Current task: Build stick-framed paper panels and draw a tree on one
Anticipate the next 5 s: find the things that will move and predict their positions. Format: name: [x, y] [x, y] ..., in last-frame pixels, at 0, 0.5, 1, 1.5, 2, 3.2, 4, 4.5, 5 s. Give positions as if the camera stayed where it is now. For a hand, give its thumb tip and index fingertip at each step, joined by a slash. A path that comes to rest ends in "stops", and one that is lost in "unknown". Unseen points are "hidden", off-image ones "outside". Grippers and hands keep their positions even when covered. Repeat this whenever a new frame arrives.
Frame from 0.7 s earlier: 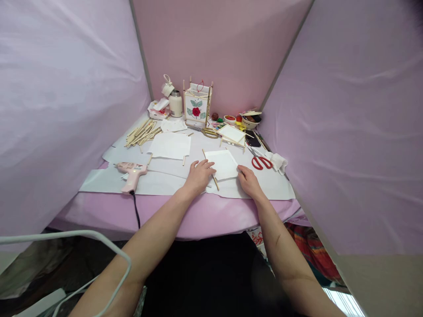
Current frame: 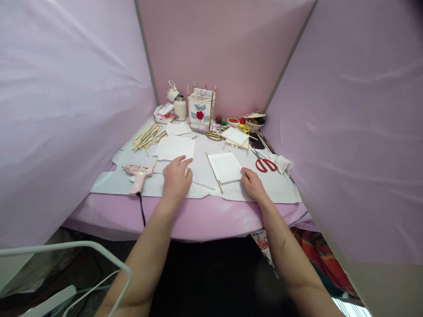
pink hot glue gun: [139, 175] [138, 174] [227, 166] [260, 178] [242, 183] [234, 187] [234, 189] [235, 189] [239, 188]
left hand: [187, 169]/[192, 161] [144, 183]/[134, 186] [228, 181]/[222, 179] [255, 193]/[248, 194] [221, 179]/[222, 172] [216, 174]/[217, 168] [216, 175]/[217, 168] unknown
right hand: [244, 176]/[240, 169] [249, 175]/[247, 168] [242, 188]/[235, 180] [253, 182]/[249, 178] [236, 188]/[232, 191] [230, 192]/[230, 205] [232, 195]/[233, 208] [232, 195]/[233, 209] [236, 194]/[237, 207]

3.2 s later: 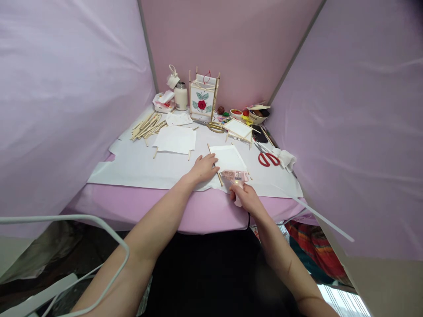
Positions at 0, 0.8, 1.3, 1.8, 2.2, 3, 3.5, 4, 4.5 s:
pink hot glue gun: [237, 180] [237, 182] [237, 182] [241, 182] [243, 182] [251, 181] [258, 180] [259, 179] [260, 175]
right hand: [232, 186]/[232, 198] [234, 189]/[235, 202] [234, 189]/[235, 202] [238, 188]/[239, 201] [240, 188]/[241, 200] [247, 187]/[247, 199] [253, 185]/[251, 196] [255, 185]/[254, 196] [256, 180]/[256, 191]

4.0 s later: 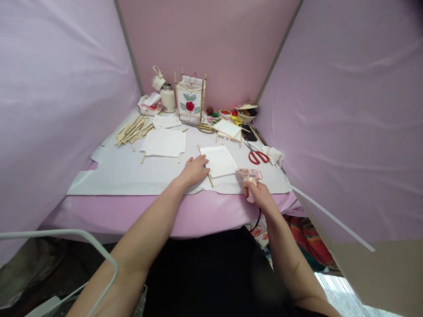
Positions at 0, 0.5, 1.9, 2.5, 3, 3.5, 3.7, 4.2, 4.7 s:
pink hot glue gun: [250, 178] [251, 174] [255, 177] [240, 172] [242, 168] [227, 169] [202, 173] [114, 172] [117, 171]
left hand: [208, 169]/[210, 163] [208, 169]/[209, 163] [208, 169]/[210, 163] [208, 169]/[210, 163] [208, 169]/[209, 163] [229, 191]/[226, 189] [198, 193]/[198, 191] [117, 179]/[112, 185] [202, 165]/[203, 158]
right hand: [246, 183]/[246, 194] [246, 179]/[247, 190] [250, 183]/[250, 194] [238, 179]/[237, 187] [239, 174]/[240, 186] [229, 171]/[215, 171] [200, 198]/[195, 182] [225, 204]/[217, 198] [224, 189]/[221, 180]

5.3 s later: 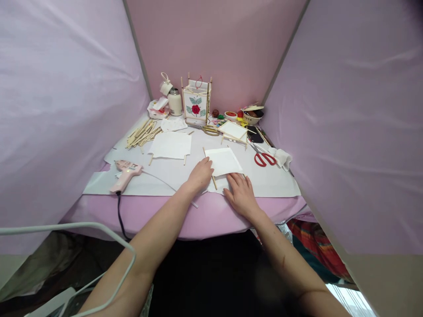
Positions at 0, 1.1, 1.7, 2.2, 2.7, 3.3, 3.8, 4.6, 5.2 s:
left hand: [211, 168]/[212, 164] [219, 173]/[224, 166] [235, 192]/[236, 178] [234, 189]/[232, 175] [233, 187]/[231, 175] [231, 186]/[224, 171] [229, 184]/[228, 171] [222, 179]/[222, 167] [218, 178]/[221, 170]
right hand: [226, 188]/[226, 176] [227, 179]/[225, 174] [235, 180]/[230, 170] [243, 176]/[236, 166] [236, 177]/[227, 170] [237, 177]/[229, 169] [234, 177]/[225, 169] [245, 169]/[239, 163] [242, 172]/[235, 166]

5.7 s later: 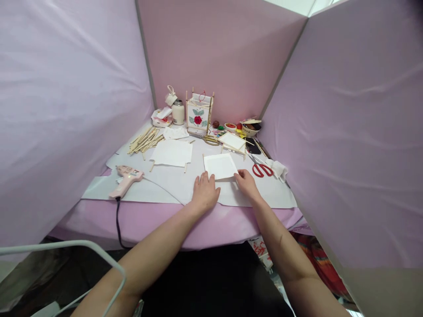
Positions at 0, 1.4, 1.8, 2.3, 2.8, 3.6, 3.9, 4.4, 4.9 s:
stick-framed white paper panel: [221, 166] [216, 177] [216, 177] [215, 177] [216, 177] [219, 174] stops
left hand: [218, 188]/[213, 175] [218, 177]/[215, 171] [209, 171]/[211, 168] [201, 169]/[205, 162] [203, 171]/[203, 157] [212, 180]/[208, 162] stops
right hand: [235, 173]/[234, 172] [221, 173]/[217, 168] [220, 170]/[215, 165] [209, 174]/[203, 170] [209, 176]/[204, 169] [226, 184]/[226, 161] [231, 181]/[232, 160] [240, 171]/[237, 162] [241, 180]/[232, 175]

